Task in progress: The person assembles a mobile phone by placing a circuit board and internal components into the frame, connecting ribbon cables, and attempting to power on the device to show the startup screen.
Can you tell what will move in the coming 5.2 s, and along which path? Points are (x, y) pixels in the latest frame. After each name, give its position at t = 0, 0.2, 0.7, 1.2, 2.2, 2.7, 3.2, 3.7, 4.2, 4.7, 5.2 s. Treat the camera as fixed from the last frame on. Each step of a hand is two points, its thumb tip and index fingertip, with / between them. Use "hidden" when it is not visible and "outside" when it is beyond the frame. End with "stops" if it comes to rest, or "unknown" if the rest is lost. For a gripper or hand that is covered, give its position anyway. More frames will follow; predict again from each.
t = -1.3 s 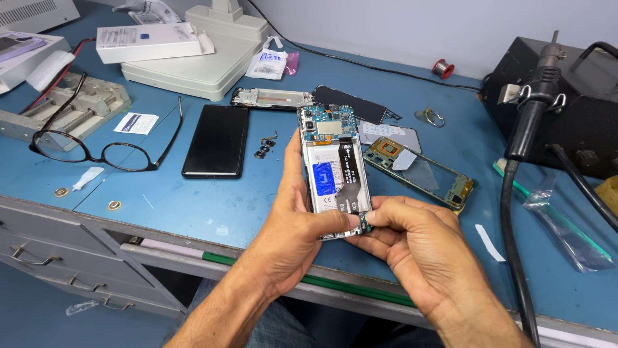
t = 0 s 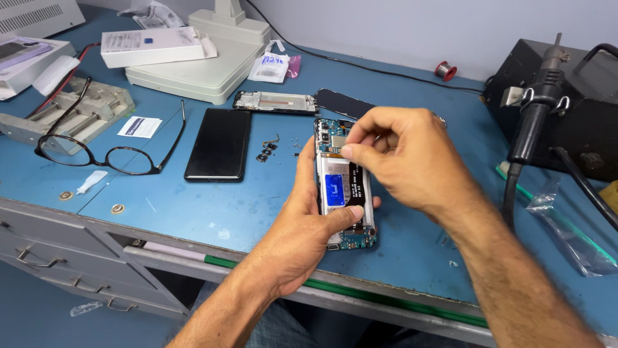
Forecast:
opened phone chassis with circuit boards: (345, 184) (345, 184) (347, 184) (343, 184) (343, 178) (349, 198) (357, 213) stops
black flex ribbon cable: (356, 184) (357, 185) (359, 186) (355, 183) (363, 182) (365, 192) (365, 203) stops
phone battery with blue pull tab: (342, 190) (342, 191) (345, 192) (340, 187) (350, 187) (358, 204) (364, 214) stops
left hand: (358, 211)/(322, 130) (361, 213)/(323, 130) (362, 218)/(326, 132) (353, 205)/(324, 135) (349, 198)/(344, 169) (308, 186)/(301, 193) (317, 182)/(307, 175) (345, 195)/(330, 175) (340, 194)/(335, 174) (342, 185)/(338, 166) (342, 188)/(338, 164)
right hand: (347, 150)/(350, 147) (343, 154)/(345, 150) (345, 155)/(350, 156) (369, 160)/(363, 135) (359, 219)/(399, 131) (373, 236)/(393, 130) (414, 211)/(420, 206) (394, 211)/(404, 210) (391, 208)/(404, 210) (390, 220)/(401, 221) (390, 221)/(400, 219)

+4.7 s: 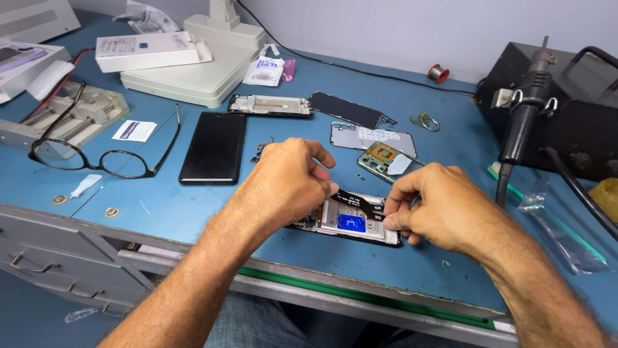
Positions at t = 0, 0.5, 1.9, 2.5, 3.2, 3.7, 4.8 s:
opened phone chassis with circuit boards: (348, 217) (348, 217) (348, 217) (348, 217) (346, 212) (341, 213) (357, 232)
black flex ribbon cable: (358, 203) (357, 201) (334, 174) stops
phone battery with blue pull tab: (354, 217) (354, 217) (354, 217) (354, 217) (352, 207) (344, 211) (379, 174)
left hand: (331, 188)/(327, 169) (331, 191)/(327, 167) (322, 206)/(309, 198) (336, 227)/(328, 210) (345, 207)/(337, 200) (335, 240)/(335, 161) (364, 174)/(367, 169)
right hand: (380, 222)/(391, 222) (380, 222)/(390, 220) (379, 211)/(385, 208) (354, 228)/(367, 227) (360, 213)/(368, 213) (351, 217)/(367, 224) (437, 165)/(410, 164)

